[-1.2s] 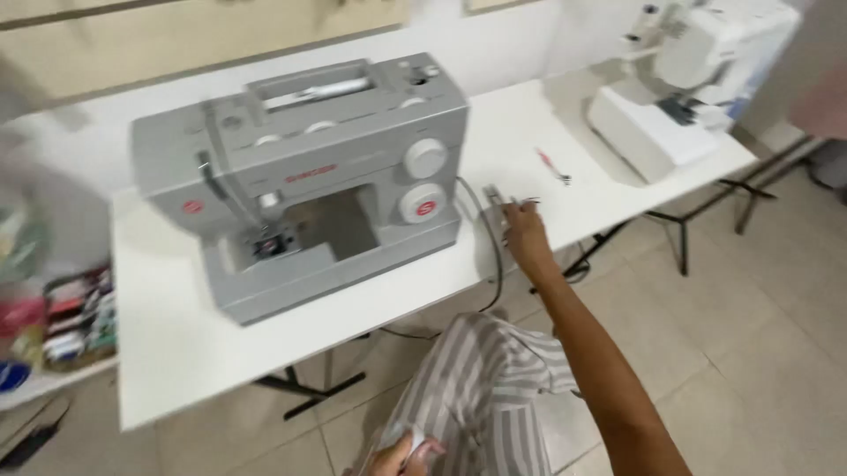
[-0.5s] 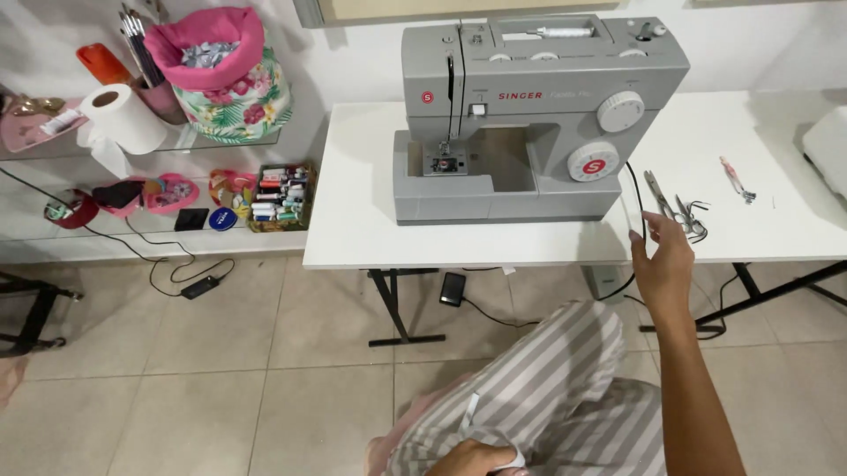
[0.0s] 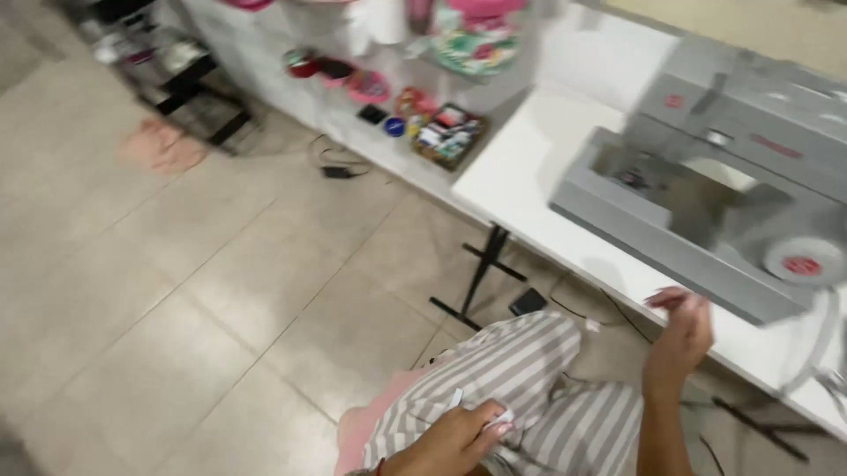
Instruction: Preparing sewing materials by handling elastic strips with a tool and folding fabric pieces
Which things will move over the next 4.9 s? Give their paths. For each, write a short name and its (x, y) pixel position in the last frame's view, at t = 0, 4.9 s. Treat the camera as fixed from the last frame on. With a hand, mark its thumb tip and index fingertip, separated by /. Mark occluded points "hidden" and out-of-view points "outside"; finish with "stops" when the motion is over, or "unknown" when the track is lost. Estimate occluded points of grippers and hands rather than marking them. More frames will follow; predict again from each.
right hand: (695, 300)/(660, 300) outside

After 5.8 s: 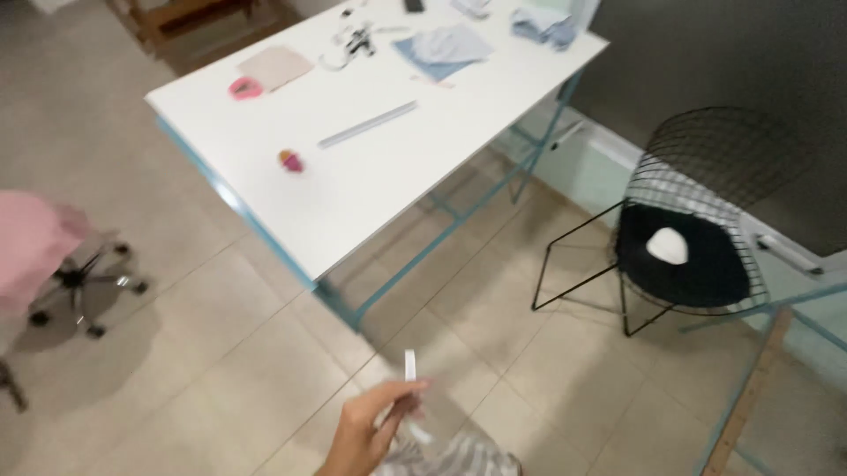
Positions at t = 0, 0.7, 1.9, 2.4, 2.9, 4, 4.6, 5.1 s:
pale blue fabric strip: (413, 390) outside outside outside outside outside outside outside
left hand: (410, 398)/(425, 385) outside outside outside outside outside outside outside

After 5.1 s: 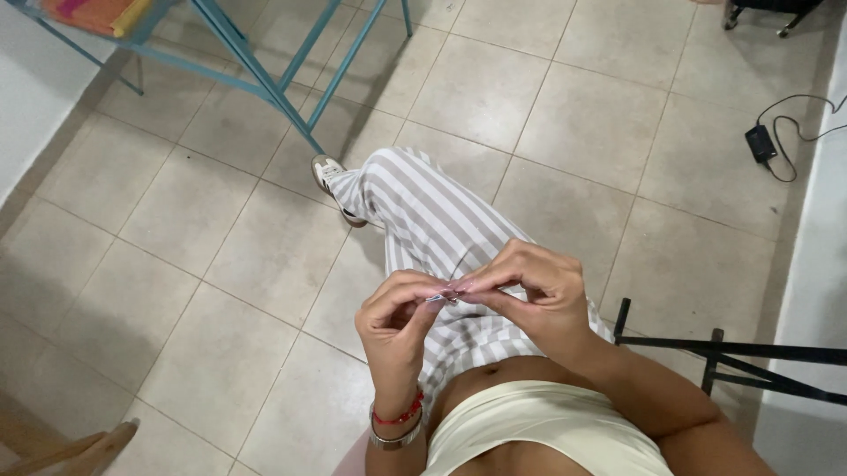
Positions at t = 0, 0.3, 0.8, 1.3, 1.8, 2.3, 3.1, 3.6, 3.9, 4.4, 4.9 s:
pale blue fabric strip: (439, 297) (435, 298) (435, 297) (441, 308) (437, 308) (445, 307) (464, 316) (464, 310) (466, 311) (467, 311) (460, 299)
thin metal pin tool: (453, 294) (449, 294) (447, 294) (452, 304) (450, 302) (460, 301) (479, 299) (472, 302) (471, 303) (470, 304) (463, 294)
left hand: (442, 292)/(446, 292) (435, 293)/(440, 294) (437, 289)/(441, 292) (443, 299)/(444, 298) (437, 299)/(439, 304) (448, 296)/(446, 297) (457, 302)/(471, 332) (456, 299)/(463, 314) (462, 298)/(470, 312) (457, 295)/(468, 305) (456, 288)/(459, 282)
right hand: (460, 297)/(466, 285) (459, 298)/(462, 288) (451, 297)/(456, 290) (463, 297)/(463, 296) (461, 300)/(463, 297) (456, 299)/(464, 292) (477, 297)/(471, 302) (467, 317)/(446, 298) (466, 308)/(452, 299) (474, 304)/(467, 294) (458, 288)/(465, 273)

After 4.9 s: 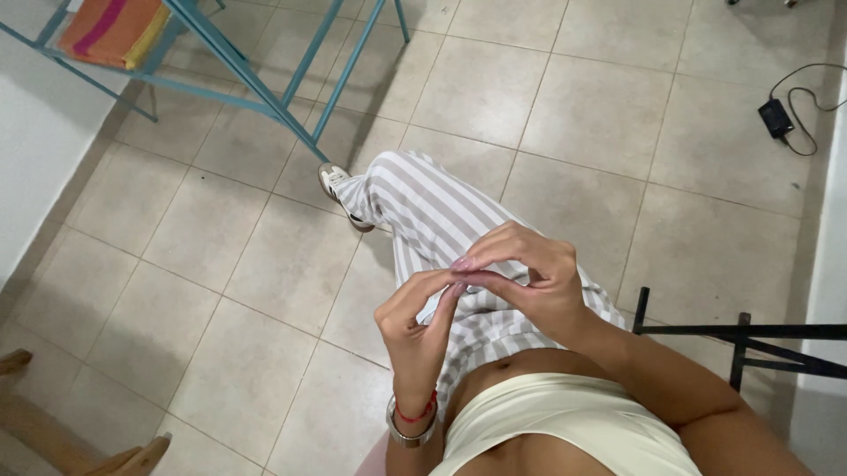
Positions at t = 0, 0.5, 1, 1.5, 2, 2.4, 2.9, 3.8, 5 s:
pale blue fabric strip: (464, 293) (458, 282) (467, 278) (453, 276) (470, 269) (461, 270) (459, 269) (462, 273) (474, 284)
thin metal pin tool: (467, 287) (461, 278) (468, 270) (469, 265) (470, 260) (465, 259) (466, 254) (473, 250) (465, 262)
left hand: (460, 282)/(462, 275) (441, 278)/(448, 274) (457, 280)/(460, 269) (451, 278)/(428, 265) (478, 281)/(475, 272) (464, 277)/(462, 271) (462, 276)/(460, 272) (461, 284)/(461, 282) (468, 286)/(470, 279)
right hand: (460, 282)/(465, 266) (460, 298)/(470, 266) (478, 268)/(477, 264) (456, 284)/(452, 265) (470, 260)/(476, 256) (471, 256)/(462, 251) (479, 239)/(470, 243) (498, 224)/(496, 227) (481, 286)/(482, 277)

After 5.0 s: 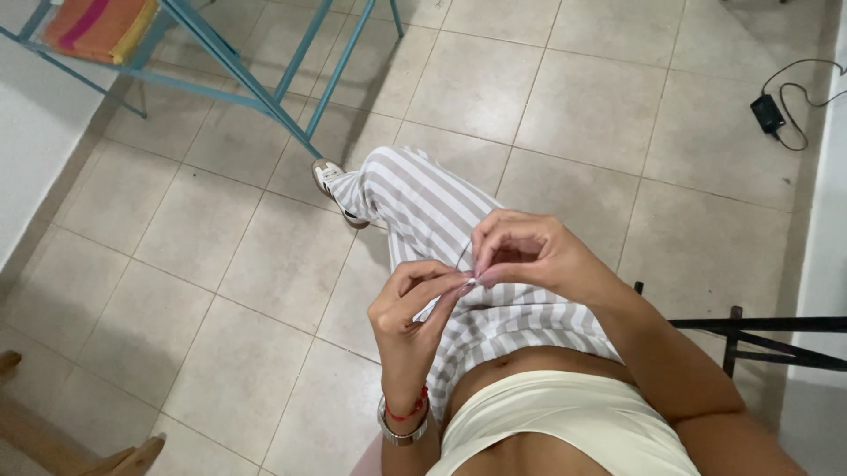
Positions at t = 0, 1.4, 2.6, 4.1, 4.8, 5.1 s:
right hand: (479, 282)/(479, 273) (471, 288)/(467, 260) (482, 283)/(481, 262) (481, 279)/(472, 269) (481, 280)/(478, 273) (482, 290)/(485, 283)

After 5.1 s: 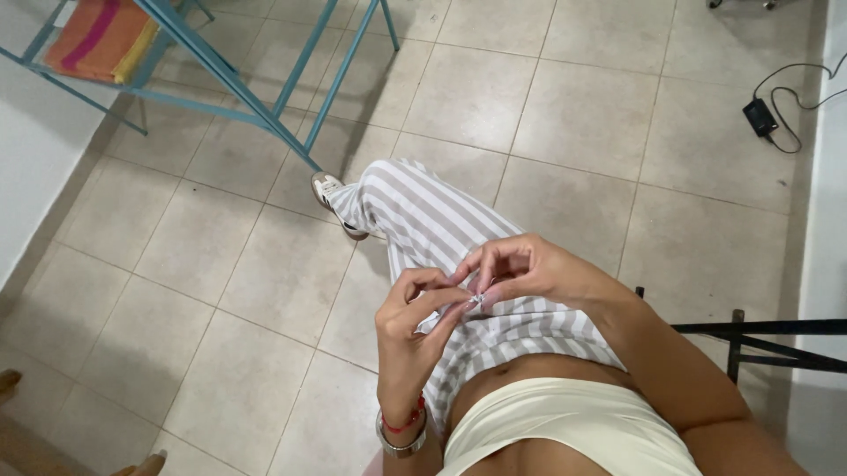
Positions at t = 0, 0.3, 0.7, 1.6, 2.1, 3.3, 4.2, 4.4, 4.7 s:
pale blue fabric strip: (472, 301) (470, 306) (465, 284) (463, 282) (441, 282) (463, 292) (476, 291) (468, 300) (466, 310)
left hand: (469, 300)/(471, 294) (490, 311)/(461, 294) (459, 291)/(457, 288) (445, 287)/(447, 289) (426, 290)/(425, 292) (446, 298)/(445, 302) (461, 297)/(461, 299) (465, 300)/(464, 300) (478, 310)/(442, 288)
right hand: (481, 301)/(483, 294) (477, 305)/(483, 298) (472, 288)/(480, 281) (476, 294)/(464, 269) (502, 264)/(501, 243) (474, 306)/(455, 272) (477, 304)/(470, 287) (471, 296)/(473, 293) (472, 310)/(475, 299)

